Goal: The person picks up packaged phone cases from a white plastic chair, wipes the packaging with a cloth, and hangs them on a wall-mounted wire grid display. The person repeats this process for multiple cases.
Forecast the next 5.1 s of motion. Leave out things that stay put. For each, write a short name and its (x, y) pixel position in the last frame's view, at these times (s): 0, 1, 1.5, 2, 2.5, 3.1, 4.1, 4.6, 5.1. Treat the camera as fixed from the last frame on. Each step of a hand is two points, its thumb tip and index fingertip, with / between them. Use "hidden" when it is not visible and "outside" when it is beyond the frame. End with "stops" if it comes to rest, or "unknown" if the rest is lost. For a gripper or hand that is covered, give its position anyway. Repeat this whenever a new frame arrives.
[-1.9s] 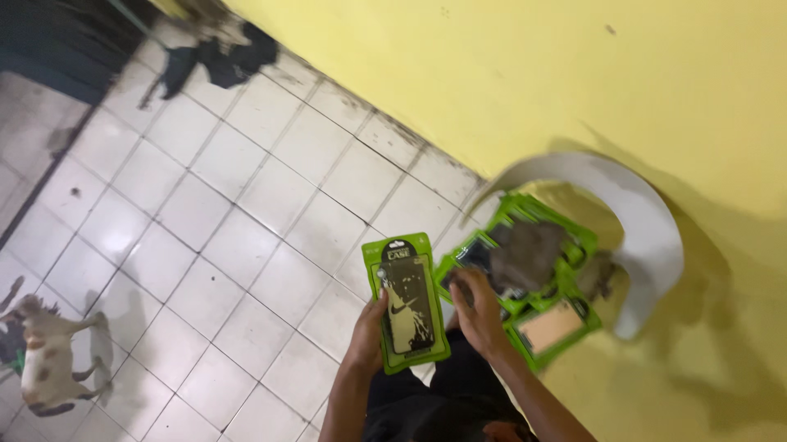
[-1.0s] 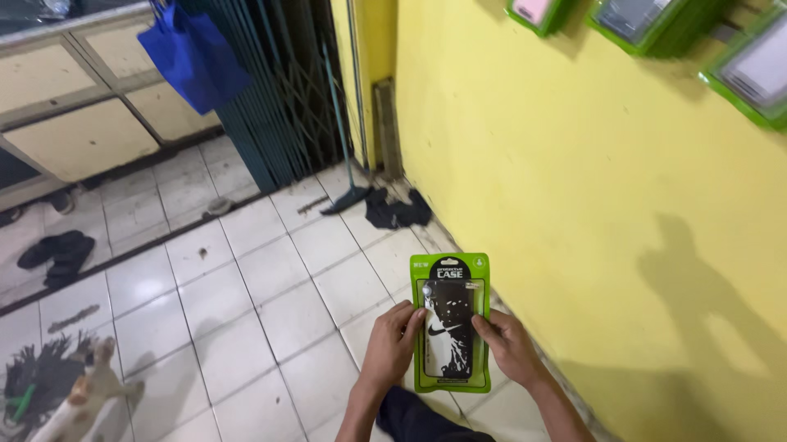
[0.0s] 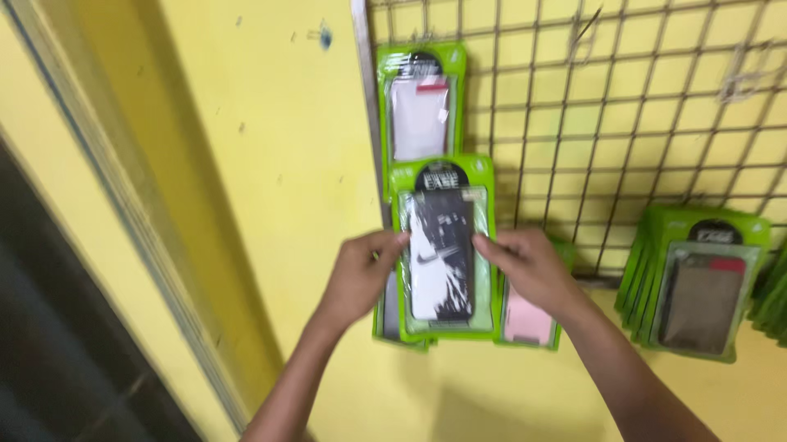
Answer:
black and white Nike phone case in green packaging: (443, 249) (417, 83) (375, 99) hidden hidden hidden hidden hidden hidden
left hand: (407, 236)/(408, 246) (375, 93)/(364, 116) (405, 290)/(397, 301) outside outside outside outside outside outside
right hand: (477, 241)/(475, 258) (440, 106)/(454, 139) (505, 289)/(498, 308) outside outside outside outside outside outside

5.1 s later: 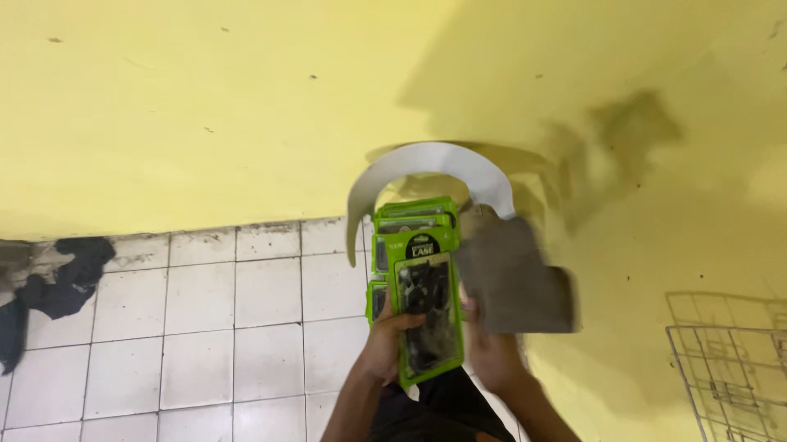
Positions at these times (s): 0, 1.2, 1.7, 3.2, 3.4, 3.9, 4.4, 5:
camouflage phone case in green packaging: (425, 304) (387, 291) (363, 328) (368, 339) (372, 337) (357, 330) (154, 363) outside
gray-brown cleaning cloth: (513, 275) (396, 319) (325, 389) (400, 269) (409, 255) (394, 250) (411, 289) (411, 289)
left hand: (415, 316)/(408, 276) (350, 302)/(356, 278) (306, 345)/(343, 321) (349, 326)/(348, 310) (352, 325)/(354, 312) (333, 329)/(335, 311) (126, 429)/(68, 386) outside
right hand: (467, 307)/(465, 286) (407, 341)/(409, 302) (354, 385)/(337, 341) (418, 276)/(405, 261) (426, 266)/(418, 247) (395, 277)/(394, 259) (128, 371)/(144, 356) outside

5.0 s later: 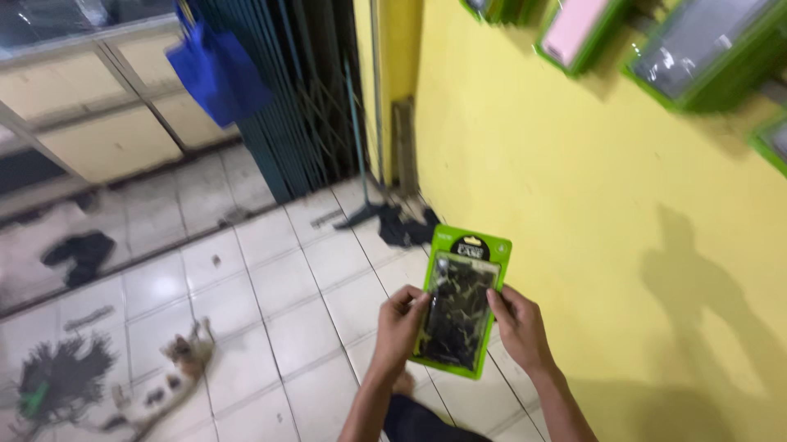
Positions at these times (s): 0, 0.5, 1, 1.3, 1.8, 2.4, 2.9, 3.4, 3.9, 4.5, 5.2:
camouflage phone case in green packaging: (460, 302) (461, 93) outside outside outside outside hidden hidden hidden hidden hidden
left hand: (427, 300)/(431, 311) (430, 83)/(425, 96) outside outside outside outside (544, 230)/(550, 250) (571, 408)/(565, 429) outside outside outside
right hand: (490, 295)/(483, 303) (492, 94)/(497, 120) outside outside outside outside (534, 301)/(541, 306) outside outside outside outside

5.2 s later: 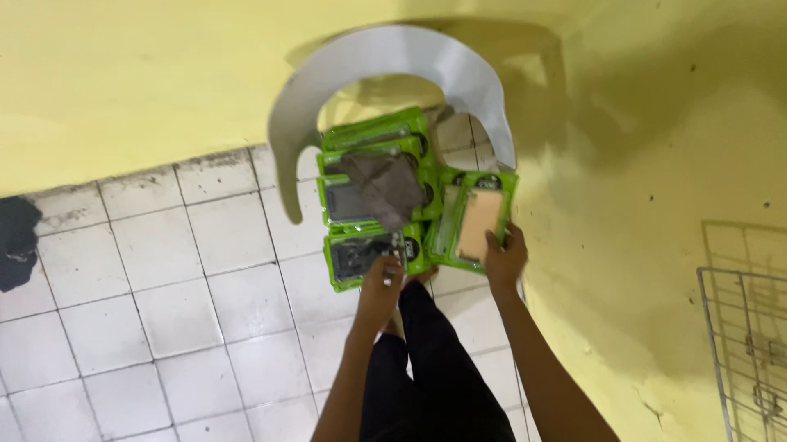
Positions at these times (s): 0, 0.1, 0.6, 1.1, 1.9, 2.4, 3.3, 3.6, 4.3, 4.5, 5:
ribbed peach-pink phone case in green packaging: (480, 222) (466, 229) (323, 323) (323, 329) (297, 399) (284, 402) (236, 431) outside (172, 394) outside (269, 383)
gray-brown cleaning cloth: (386, 185) (386, 185) (381, 180) (412, 198) outside (232, 417) outside outside outside (312, 422) outside
left hand: (402, 264)/(398, 255) (398, 277)/(393, 264) (311, 326)/(316, 315) (307, 336)/(312, 318) (232, 424)/(250, 369) (237, 428)/(281, 388) outside/(213, 416) outside/(197, 425) outside/(104, 387) outside (217, 407)/(258, 354)
right hand: (487, 230)/(504, 219) (478, 247)/(490, 236) (397, 176)/(423, 170) (435, 206)/(439, 183) (265, 426)/(280, 379) (241, 430)/(258, 357) outside outside outside (374, 383)/(328, 346) (298, 409)/(299, 354)

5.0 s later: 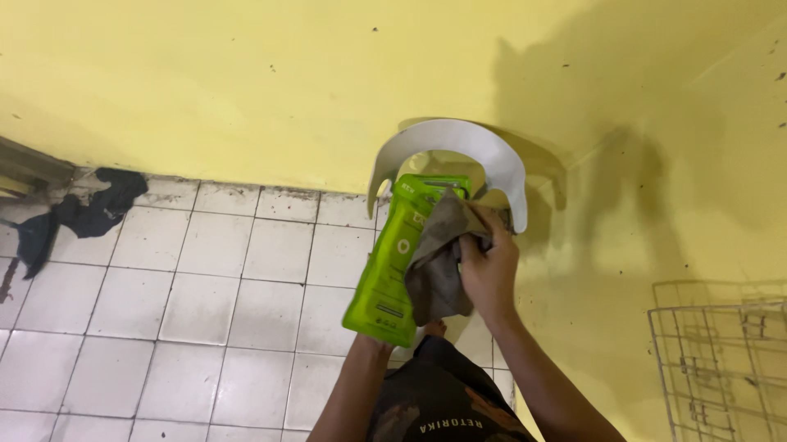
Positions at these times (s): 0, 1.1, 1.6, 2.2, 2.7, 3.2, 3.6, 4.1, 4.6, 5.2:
ribbed peach-pink phone case in green packaging: (403, 259) (437, 244) (435, 209) (416, 238) (387, 300) (381, 297) (329, 277) (144, 322) outside outside
gray-brown cleaning cloth: (441, 255) (507, 193) (459, 192) (417, 290) (446, 221) (427, 214) (438, 216) stops
left hand: (383, 250)/(409, 231) (414, 243)/(437, 237) (400, 194)/(421, 171) (382, 230)/(418, 214) (368, 287)/(387, 271) (367, 285)/(381, 273) (367, 275)/(298, 252) (123, 366)/(122, 351) outside outside
right hand: (462, 228)/(469, 200) (505, 199)/(493, 188) (440, 216)/(425, 184) (430, 304)/(412, 286) (446, 228)/(448, 217) (425, 238)/(432, 211) (344, 266)/(338, 267) (158, 303)/(153, 303) outside outside

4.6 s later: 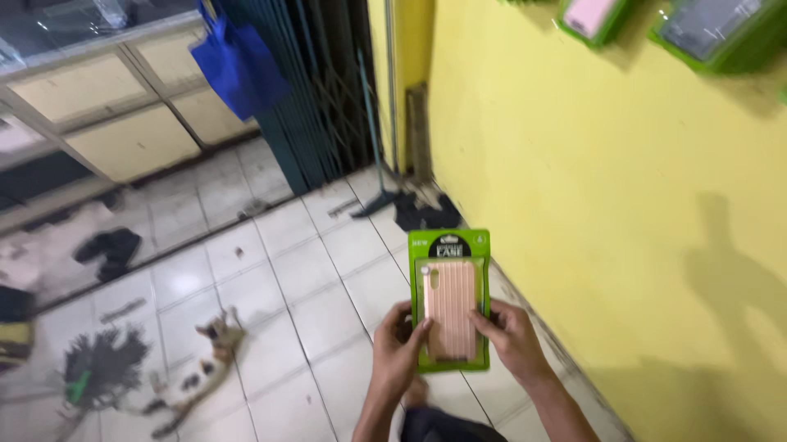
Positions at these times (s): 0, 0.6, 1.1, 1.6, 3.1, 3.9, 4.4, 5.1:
ribbed peach-pink phone case in green packaging: (450, 301) (447, 152) outside outside hidden hidden hidden hidden
left hand: (429, 319)/(426, 304) (420, 167)/(421, 164) outside outside (506, 132)/(527, 128) (637, 421)/(632, 436) outside outside
right hand: (471, 315)/(465, 319) (464, 170)/(461, 173) (537, 29)/(566, 6) outside (544, 156)/(594, 163) outside outside outside

